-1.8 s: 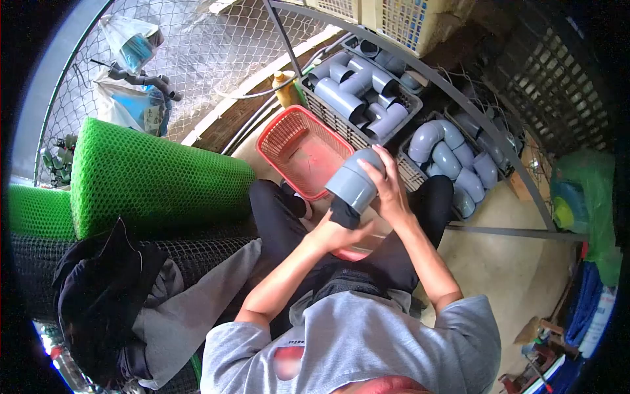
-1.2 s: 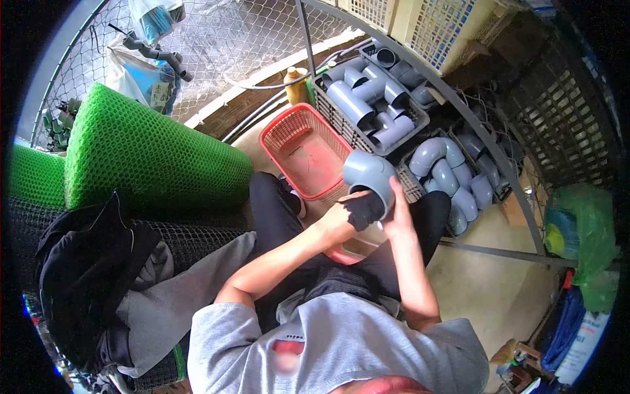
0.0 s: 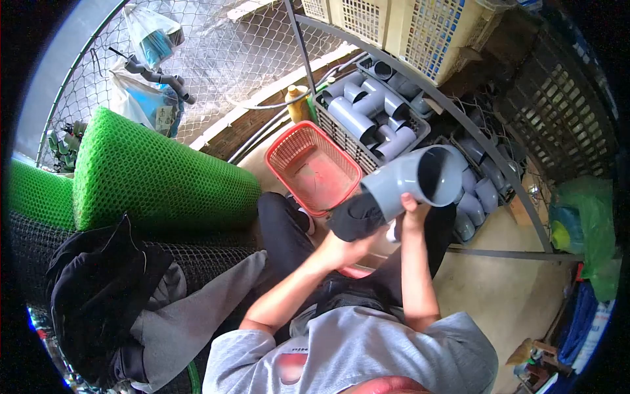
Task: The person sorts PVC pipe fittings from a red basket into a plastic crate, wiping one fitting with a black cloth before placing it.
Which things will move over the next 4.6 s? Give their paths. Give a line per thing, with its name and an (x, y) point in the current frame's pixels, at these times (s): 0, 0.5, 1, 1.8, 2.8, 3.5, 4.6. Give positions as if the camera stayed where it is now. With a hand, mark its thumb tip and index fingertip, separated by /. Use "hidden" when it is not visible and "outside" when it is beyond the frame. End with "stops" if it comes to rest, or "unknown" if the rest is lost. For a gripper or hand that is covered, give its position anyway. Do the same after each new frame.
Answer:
black cloth: (354, 217) (366, 202) (367, 202) (339, 195) (348, 197) (368, 198) (356, 227)
gray PVC elbow fitting: (411, 181) (410, 184) (399, 204) (382, 206) (382, 202) (351, 187) (349, 190)
left hand: (374, 228)/(378, 203) (387, 220)/(388, 184) (369, 214)/(373, 191) (358, 199)/(357, 176) (333, 186)/(322, 170) (348, 212)/(348, 184) (346, 213)/(322, 167)
right hand: (399, 194)/(414, 170) (403, 194)/(407, 172) (407, 207)/(391, 193) (393, 209)/(376, 188) (390, 198)/(380, 189) (361, 213)/(355, 195) (365, 200)/(360, 186)

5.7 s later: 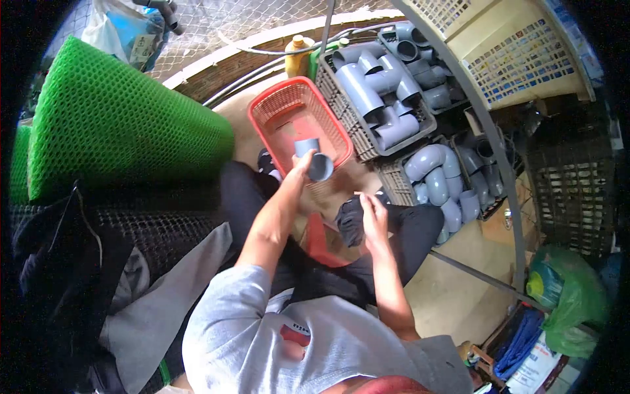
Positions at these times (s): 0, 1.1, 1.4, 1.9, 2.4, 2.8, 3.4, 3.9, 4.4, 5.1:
black cloth: (351, 220) (331, 144) (319, 154) (318, 153) (336, 135) (308, 174) (382, 229) (383, 244) (398, 237) (355, 246)
gray PVC elbow fitting: (313, 160) (300, 157) stops
gray PVC elbow fitting: (437, 97) (437, 97) (437, 97) (440, 96) (403, 117) (337, 183) (366, 254) (374, 244) (412, 209) (399, 194)
left hand: (316, 149)/(301, 153) (325, 157)/(331, 149) (307, 157)/(322, 146) (308, 158)/(319, 146) (332, 140)/(337, 138) (322, 169)/(328, 161) (359, 242)/(371, 219) (366, 257)/(377, 225) (387, 242)/(399, 219) (363, 223)/(372, 227)
right hand: (362, 197)/(357, 195) (409, 120)/(419, 114) (430, 98)/(447, 95) (454, 94)/(453, 95) (415, 139)/(411, 137) (363, 217)/(380, 191) (388, 226)/(362, 211) (392, 246)/(405, 214) (427, 218)/(431, 192) (391, 211)/(443, 187)

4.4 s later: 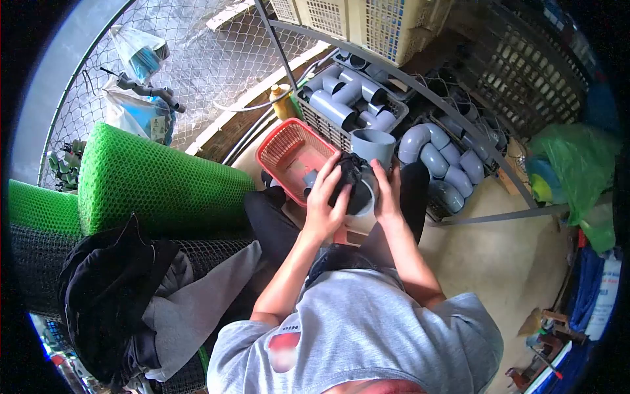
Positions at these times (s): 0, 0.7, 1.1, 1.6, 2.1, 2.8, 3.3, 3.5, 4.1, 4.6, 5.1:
black cloth: (352, 182) (342, 212) (335, 192) (338, 167) (304, 175) (351, 177) (355, 181) (329, 144) (350, 141) (379, 162) (345, 173)
gray PVC elbow fitting: (370, 165) (350, 157) (355, 146) (359, 162) (362, 156) (342, 162) (348, 161) (341, 168) (340, 189) (351, 146) (371, 165)
left hand: (347, 190)/(344, 167) (340, 191)/(351, 195) (333, 176)/(328, 167) (331, 173)/(330, 157) (310, 172)/(304, 160) (356, 192)/(356, 191) (360, 203)/(360, 199) (314, 149)/(323, 143) (353, 154)/(357, 130) (373, 174)/(374, 165) (329, 165)/(336, 159)
right hand: (376, 163)/(383, 148) (342, 167)/(378, 136) (347, 153)/(383, 124) (372, 154)/(378, 143) (387, 138)/(363, 137) (370, 155)/(338, 158) (369, 146)/(344, 153) (355, 153)/(359, 142) (345, 176)/(349, 149) (370, 159)/(371, 151) (376, 167)/(377, 166)

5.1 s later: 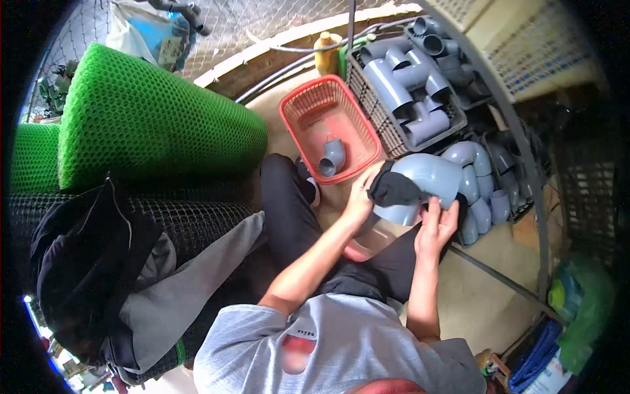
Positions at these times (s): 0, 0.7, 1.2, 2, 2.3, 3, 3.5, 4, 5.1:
black cloth: (393, 187) (343, 185) (352, 157) (348, 118) (346, 119) (355, 159) (367, 221) (419, 234) (410, 212)
gray PVC elbow fitting: (421, 184) (353, 142) (339, 132) stops
gray PVC elbow fitting: (455, 71) (455, 71) (455, 71) (446, 62) (456, 70) (377, 189) (388, 191) (388, 178) (392, 179)
left hand: (378, 170)/(387, 164) (347, 184)/(346, 179) (352, 145)/(352, 140) (350, 116)/(351, 107) (348, 116)/(348, 107) (362, 169)/(373, 163) (359, 251)/(374, 212) (388, 258)/(415, 247) (400, 226)/(416, 205)
right hand: (433, 200)/(433, 197) (349, 141)/(351, 144) (361, 145)/(350, 142) (442, 67)/(451, 56) (455, 81)/(460, 79) (409, 202)/(420, 184) (423, 187)/(403, 170) (442, 189)/(416, 175) (428, 206)/(418, 170)

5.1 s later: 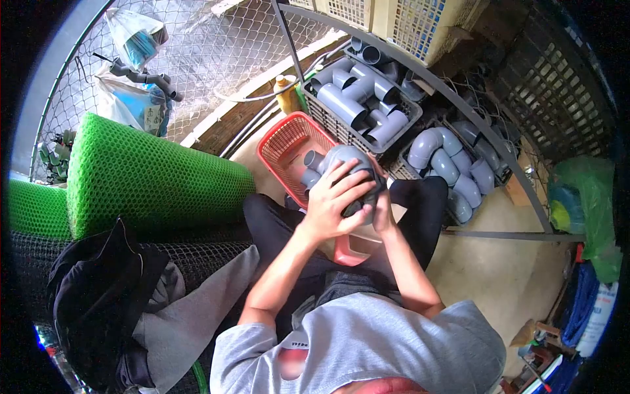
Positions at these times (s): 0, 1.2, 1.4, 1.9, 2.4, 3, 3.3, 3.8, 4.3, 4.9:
black cloth: (365, 187) (331, 166) (315, 186) (355, 177) (344, 147) (340, 161) (339, 199) (345, 194) (349, 197) (379, 187)
gray PVC elbow fitting: (346, 169) (363, 169) (349, 171) (370, 164) (374, 167) (367, 182) (361, 191) (360, 177) (367, 180) (361, 181)
left hand: (362, 203)/(368, 179) (335, 172)/(338, 165) (344, 199)/(326, 172) (360, 197)/(358, 165) (344, 159)/(351, 158) (342, 170)/(353, 164) (356, 192)/(354, 182) (358, 199)/(344, 205) (368, 203)/(354, 205) (372, 206)/(378, 184)
right hand: (383, 179)/(368, 156) (376, 177)/(392, 148) (365, 178)/(384, 150) (369, 174)/(359, 162) (383, 173)/(382, 157) (391, 166)/(373, 155) (380, 170)/(372, 168) (355, 177)/(373, 163) (381, 179)/(381, 166) (381, 182)/(375, 173)

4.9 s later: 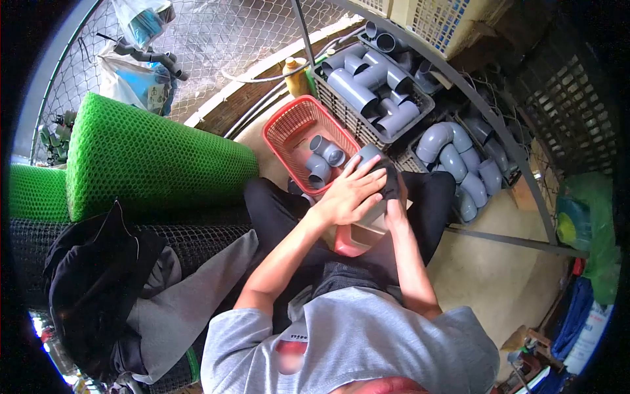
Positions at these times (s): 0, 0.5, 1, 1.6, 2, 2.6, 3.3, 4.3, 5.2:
black cloth: (387, 179) (353, 196) (310, 164) (339, 185) (367, 193) (325, 199) (380, 151) (403, 71) (303, 168)
gray PVC elbow fitting: (369, 172) (379, 171) (367, 174) (376, 170) (377, 166) (340, 168) (334, 157) stops
gray PVC elbow fitting: hidden hidden hidden hidden hidden (418, 65) (418, 65) (393, 45) (296, 172)
left hand: (379, 199)/(386, 176) (352, 176)/(355, 169) (298, 150)/(310, 141) (334, 198)/(346, 183) (344, 210)/(359, 192) (319, 207)/(327, 192) (320, 140)/(322, 137) (312, 137)/(311, 133) (285, 168)/(305, 153)
right hand: (389, 174)/(383, 164) (396, 160)/(395, 156) (392, 166)/(369, 160) (394, 160)/(396, 159) (385, 160)/(389, 162) (338, 154)/(357, 166) (386, 129)/(378, 133) (398, 53)/(404, 61) (324, 183)/(313, 177)

